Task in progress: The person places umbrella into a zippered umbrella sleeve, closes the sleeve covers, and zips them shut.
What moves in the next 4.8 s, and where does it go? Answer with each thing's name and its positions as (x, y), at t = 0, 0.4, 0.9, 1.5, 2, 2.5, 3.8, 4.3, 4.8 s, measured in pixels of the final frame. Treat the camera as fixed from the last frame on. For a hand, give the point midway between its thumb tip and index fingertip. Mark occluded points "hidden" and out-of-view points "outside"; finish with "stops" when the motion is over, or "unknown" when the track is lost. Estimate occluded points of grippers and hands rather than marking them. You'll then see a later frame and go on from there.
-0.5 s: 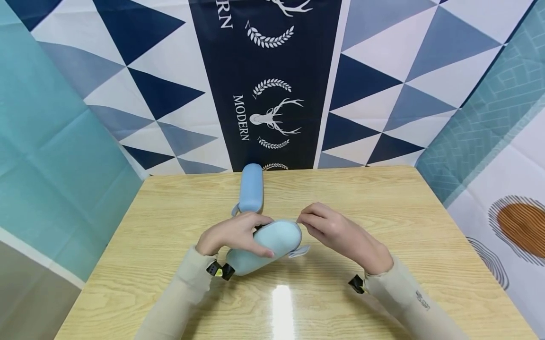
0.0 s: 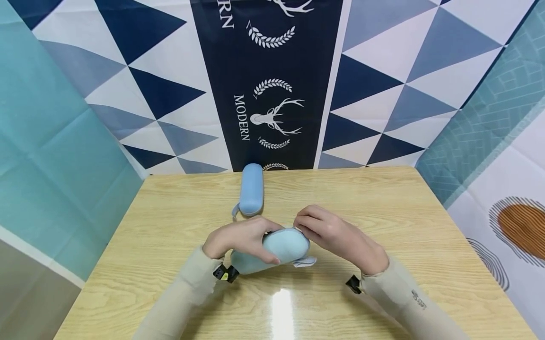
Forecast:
pale mint-blue zippered umbrella case: (271, 250) (267, 247) (267, 244) (268, 243) (270, 241) (273, 241) (276, 248) (293, 238) (305, 228)
left hand: (292, 251) (289, 243) (285, 234) (286, 231) (286, 229) (290, 229) (286, 244) (284, 238) (294, 214)
right hand: (306, 226) (309, 224) (309, 221) (310, 223) (311, 225) (312, 225) (312, 240) (322, 229) (333, 231)

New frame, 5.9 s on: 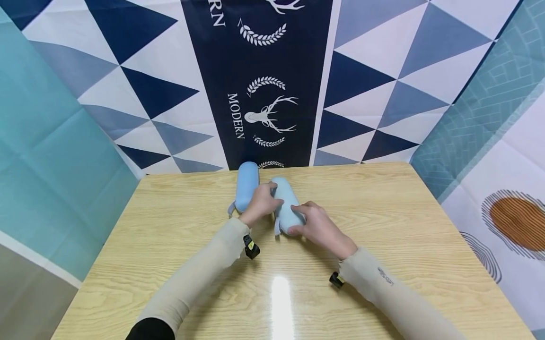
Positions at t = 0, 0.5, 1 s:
pale mint-blue zippered umbrella case: (287, 205) (283, 198) (280, 189)
left hand: (289, 191) (285, 187) (284, 179)
right hand: (298, 218) (292, 212) (290, 202)

